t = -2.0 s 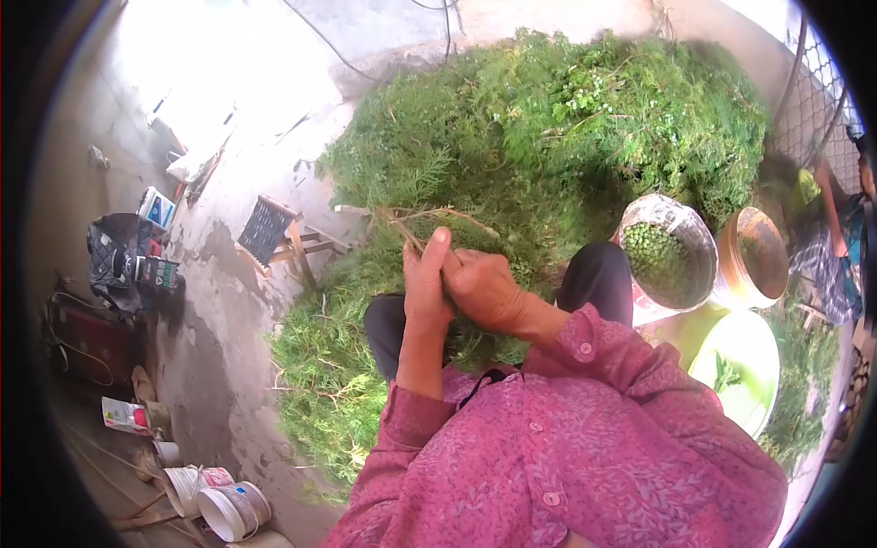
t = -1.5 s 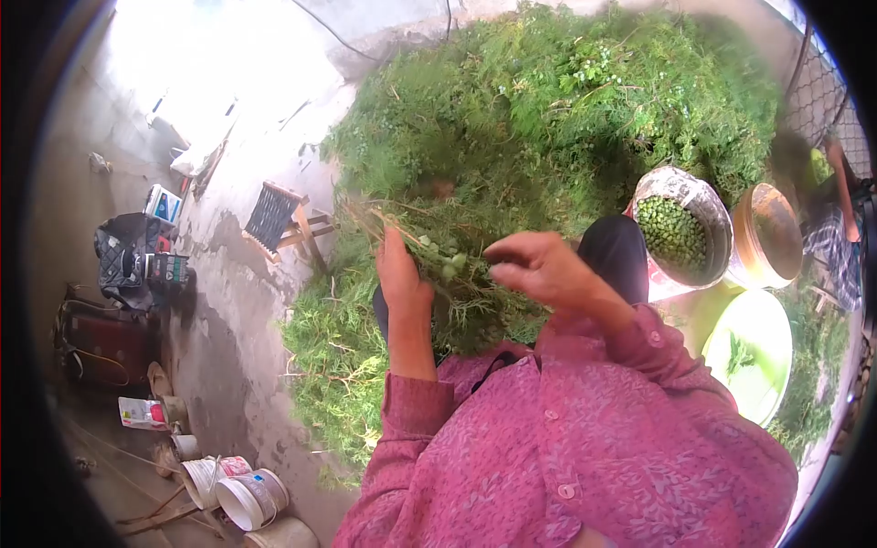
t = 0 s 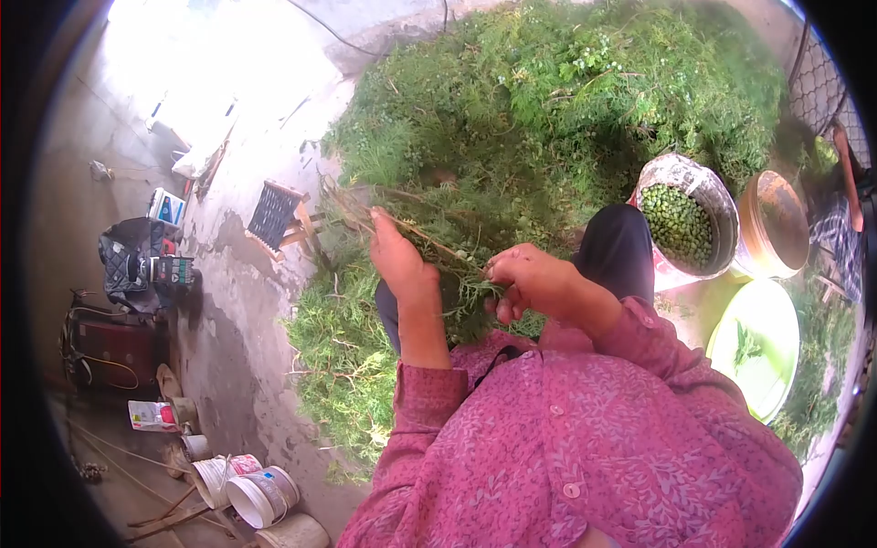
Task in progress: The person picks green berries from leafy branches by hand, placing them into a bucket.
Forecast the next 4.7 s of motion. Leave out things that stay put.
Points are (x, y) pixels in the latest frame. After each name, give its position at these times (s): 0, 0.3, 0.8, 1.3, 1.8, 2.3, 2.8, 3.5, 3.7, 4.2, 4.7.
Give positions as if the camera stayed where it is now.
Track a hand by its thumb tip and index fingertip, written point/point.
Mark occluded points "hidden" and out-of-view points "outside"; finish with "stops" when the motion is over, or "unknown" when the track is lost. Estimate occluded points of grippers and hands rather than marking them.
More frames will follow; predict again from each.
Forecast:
leafy cypress branch with green berries: (432, 249) (403, 232) (409, 239) (420, 245) (428, 243) (435, 241) (435, 234) (412, 232) (434, 226) (420, 239) (416, 243)
left hand: (370, 210)/(392, 203) (330, 219)/(344, 212) (355, 212)/(375, 200) (376, 205)/(397, 208) (384, 202)/(402, 202) (386, 199)/(410, 201) (390, 194)/(404, 192) (364, 210)/(371, 195) (380, 192)/(400, 175) (371, 204)/(395, 197) (362, 208)/(386, 192)
right hand: (491, 281)/(483, 287) (510, 267)/(501, 275) (476, 242)/(468, 244) (447, 229)/(424, 238) (456, 227)/(446, 232) (472, 216)/(465, 221) (486, 237)/(487, 226) (684, 196)/(696, 178) (575, 221)/(567, 203) (468, 249)/(465, 214) (464, 246)/(462, 225)

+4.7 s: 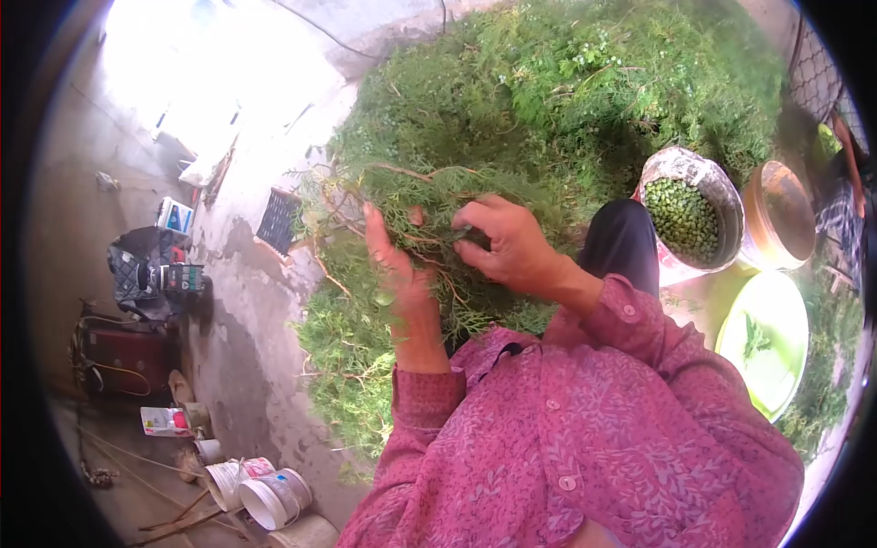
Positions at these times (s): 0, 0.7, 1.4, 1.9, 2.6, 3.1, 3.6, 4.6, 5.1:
left hand: (364, 211)/(387, 195) (359, 221)/(367, 209) (353, 222)/(381, 210) (359, 219)/(389, 207) (339, 227)/(366, 212) (403, 229)/(374, 209) (354, 225)/(368, 208) (410, 229)/(374, 201) (367, 223)/(403, 196)
right hand: (465, 246)/(462, 226) (491, 262)/(491, 247) (474, 255)/(479, 242) (476, 253)/(483, 241) (525, 236)/(516, 235) (465, 278)/(461, 260) (533, 272)/(528, 268) (439, 235)/(440, 230) (434, 252)/(449, 250)

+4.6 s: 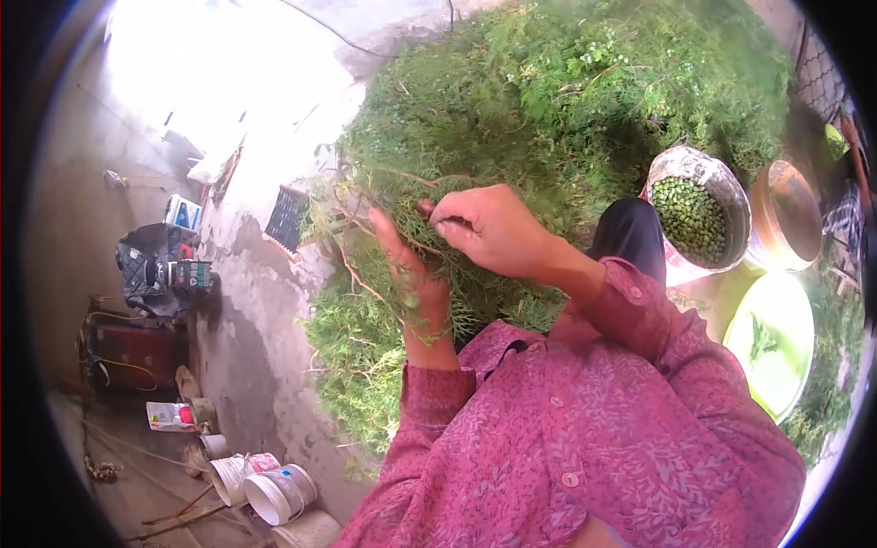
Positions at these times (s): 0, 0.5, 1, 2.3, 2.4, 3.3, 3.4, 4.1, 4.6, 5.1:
leafy cypress branch with green berries: (418, 240) (423, 241) (425, 237) (435, 235) (436, 235) (417, 239) (416, 239) (420, 231) (424, 235) (439, 238)
left hand: (418, 225)/(382, 197) (375, 219)/(411, 193) (374, 219)/(406, 189) (397, 213)/(432, 193) (395, 211)/(445, 194) (359, 232)/(391, 197) (356, 235)/(393, 197) (372, 227)/(410, 190) (380, 211)/(417, 189) (456, 219)/(446, 194)
right hand: (446, 231)/(447, 225) (441, 248)/(456, 245) (444, 257)/(437, 235) (442, 234)/(442, 226) (443, 237)/(443, 226) (489, 273)/(447, 242) (483, 300)/(439, 269) (440, 252)/(424, 234) (451, 267)/(447, 248) (463, 240)/(457, 205)

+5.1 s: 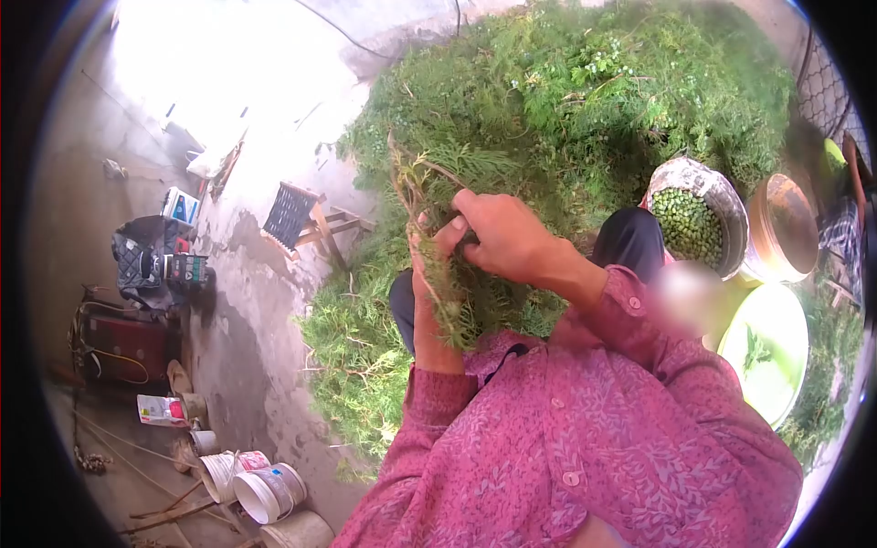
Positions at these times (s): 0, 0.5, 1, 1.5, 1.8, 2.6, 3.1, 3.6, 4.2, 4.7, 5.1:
leafy cypress branch with green berries: (445, 240) (426, 243) (424, 250) (422, 247) (425, 246) (400, 253) (435, 251) (446, 251) (479, 300) (485, 277) (505, 275)
left hand: (464, 222)/(454, 197) (431, 220)/(438, 210) (410, 215)/(424, 210) (429, 232)/(419, 209) (412, 221)/(416, 209) (355, 229)/(366, 218) (393, 216)/(401, 207) (394, 232)/(411, 224) (461, 290)/(439, 225) (466, 246)/(465, 249) (484, 247)/(482, 249)
right hand: (468, 243)/(464, 208) (484, 236)/(477, 222) (488, 250)/(481, 233) (429, 316)/(420, 292) (427, 318)/(424, 305) (680, 176)/(683, 166) (544, 228)/(548, 182) (503, 240)/(492, 229) (479, 289)/(468, 276) (570, 166)/(566, 159) (568, 226)/(563, 218)

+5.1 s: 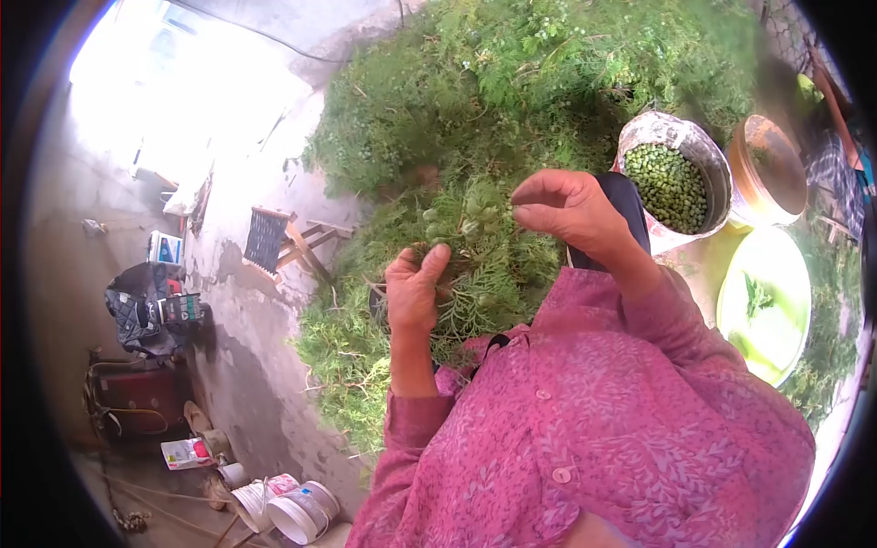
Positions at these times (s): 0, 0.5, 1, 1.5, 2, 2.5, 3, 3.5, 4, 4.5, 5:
leafy cypress branch with green berries: (469, 271) (465, 293) (471, 301) (473, 298) (464, 299) (472, 304) (465, 295) (466, 293) (469, 291) (474, 299) (482, 297)
left hand: (442, 247)/(441, 249) (462, 276)/(469, 265) (464, 283)/(472, 276) (467, 284)/(476, 273) (459, 276)/(471, 268) (468, 281)/(478, 273) (461, 268)/(470, 261) (463, 265)/(471, 261) (468, 262)/(475, 257) (477, 268)/(481, 264) (478, 273)/(485, 270)
right hand: (520, 214)/(515, 205) (471, 250)/(457, 226) (489, 194)/(480, 195) (468, 242)/(465, 247) (494, 220)/(478, 213) (475, 261)/(466, 254) (509, 174)/(502, 172) (482, 281)/(483, 269) (488, 216)/(478, 217) (471, 281)/(469, 252) (493, 237)/(490, 237)

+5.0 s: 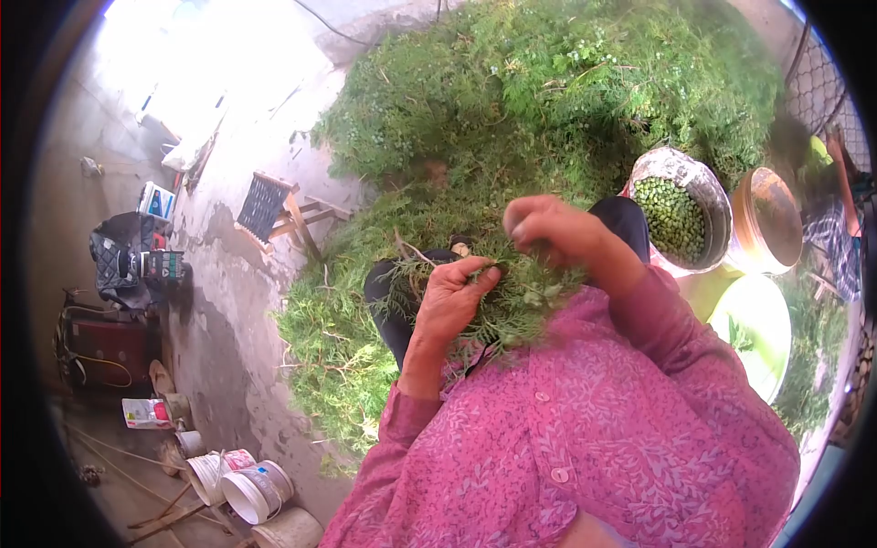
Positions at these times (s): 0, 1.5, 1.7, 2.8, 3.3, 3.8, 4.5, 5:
leafy cypress branch with green berries: (493, 295) (488, 256) (494, 253) (484, 268) (482, 263) (487, 262) (492, 255) (481, 250)
left hand: (494, 271)/(500, 269) (466, 233)/(464, 227) (480, 236)/(476, 223) (488, 249)/(498, 241) (474, 238)/(479, 227) (483, 246)/(489, 236) (488, 240)/(492, 233) (469, 231)/(450, 221)
right hand: (519, 236)/(514, 237) (685, 180)/(699, 154) (656, 187)/(656, 177) (522, 258)/(523, 247) (550, 216)/(543, 219) (498, 258)/(506, 225) (500, 254)/(504, 250) (681, 203)/(688, 185)

